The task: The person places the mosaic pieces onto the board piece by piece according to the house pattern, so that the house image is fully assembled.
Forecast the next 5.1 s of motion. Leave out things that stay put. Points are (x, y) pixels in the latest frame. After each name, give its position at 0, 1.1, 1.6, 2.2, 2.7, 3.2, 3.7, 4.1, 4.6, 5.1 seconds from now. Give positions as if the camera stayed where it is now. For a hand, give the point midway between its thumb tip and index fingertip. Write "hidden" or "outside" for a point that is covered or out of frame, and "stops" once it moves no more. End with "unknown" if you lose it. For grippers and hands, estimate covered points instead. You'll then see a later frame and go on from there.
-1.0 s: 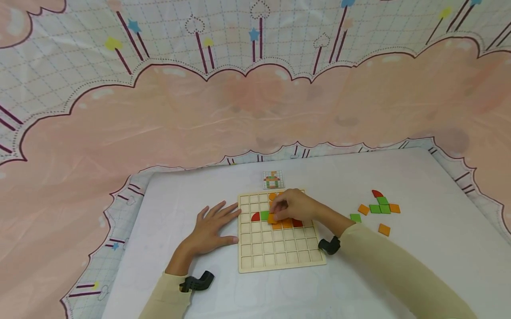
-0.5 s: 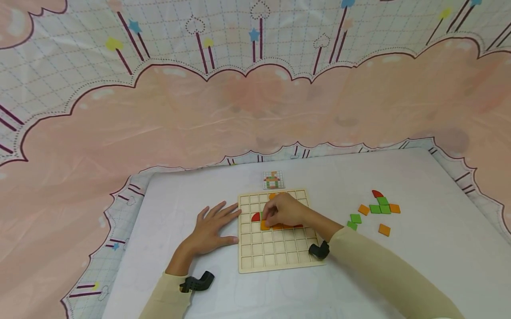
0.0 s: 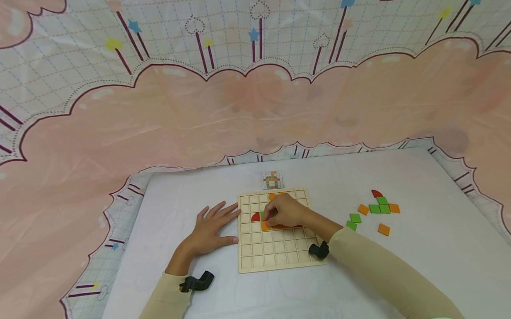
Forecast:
orange square tile: (363, 210) (363, 210) (363, 210) (363, 210) (364, 210) (363, 209) (317, 207) (282, 210) (260, 222) (255, 227)
right hand: (259, 224) (266, 224) (290, 217) (338, 203) (356, 209) (355, 210) (312, 205) (275, 209) (253, 219) (248, 224)

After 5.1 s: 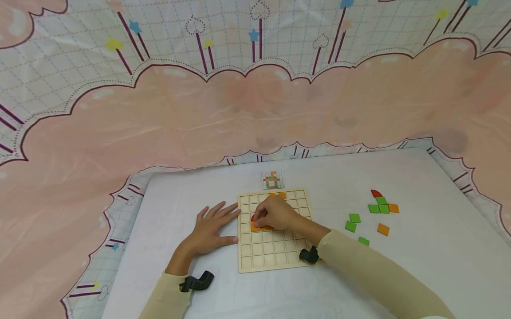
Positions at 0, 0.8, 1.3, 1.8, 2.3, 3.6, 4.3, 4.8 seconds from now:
red quarter-circle tile: (376, 193) (376, 193) (376, 193) (376, 193) (376, 193) (324, 192) (266, 211) (246, 228)
right hand: (248, 224) (262, 226) (282, 223) (320, 208) (361, 188) (316, 195) (259, 209) (240, 223)

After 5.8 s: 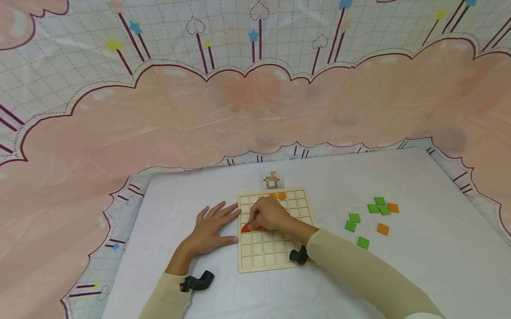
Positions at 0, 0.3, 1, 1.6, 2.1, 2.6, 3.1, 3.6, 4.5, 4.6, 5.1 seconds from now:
green square tile: (354, 218) (354, 218) (354, 218) (354, 218) (353, 217) (350, 214) (315, 218) (292, 232) stops
right hand: (244, 227) (253, 227) (306, 216) (341, 216) (350, 219) (346, 214) (313, 216) (289, 229) (285, 232) (285, 232) (303, 222)

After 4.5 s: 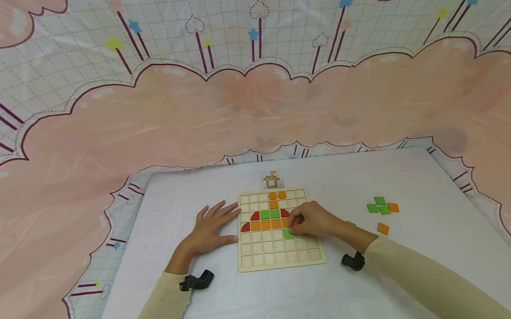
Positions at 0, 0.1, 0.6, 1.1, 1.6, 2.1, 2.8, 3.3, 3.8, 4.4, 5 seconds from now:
green square tile: (351, 223) (351, 223) (351, 223) (351, 223) (348, 226) (343, 221) (308, 217) (277, 228) (261, 233) (256, 237) (256, 236)
right hand: (285, 231) (285, 231) (303, 222) (337, 223) (342, 225) (337, 221) (301, 215) (271, 224) (255, 231) (251, 235) (253, 235)

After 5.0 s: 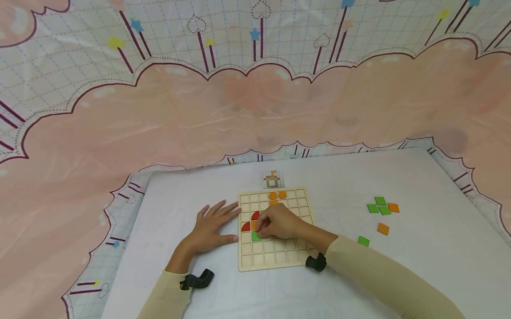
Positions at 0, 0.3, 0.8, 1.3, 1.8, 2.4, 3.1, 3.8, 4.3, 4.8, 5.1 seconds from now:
green square tile: (373, 208) (373, 208) (373, 208) (373, 208) (373, 208) (373, 207) (344, 212) (303, 230) (290, 243) stops
right hand: (253, 235) (261, 232) (298, 214) (344, 201) (362, 207) (364, 209) (339, 212) (297, 227) (284, 240) stops

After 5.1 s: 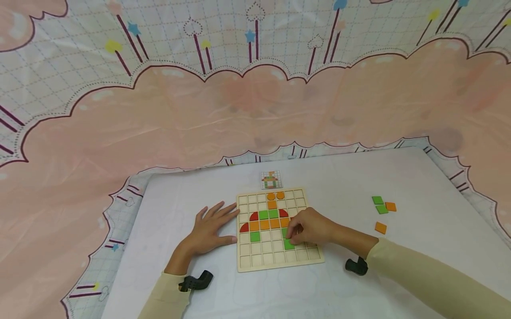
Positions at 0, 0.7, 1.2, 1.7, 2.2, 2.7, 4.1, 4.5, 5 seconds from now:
green square tile: (377, 200) (377, 200) (377, 200) (377, 200) (376, 200) (344, 206) (263, 241) (257, 247) (257, 247)
right hand: (283, 242) (326, 217) (368, 199) (373, 199) (371, 200) (340, 204) (258, 237) (253, 245) (253, 246)

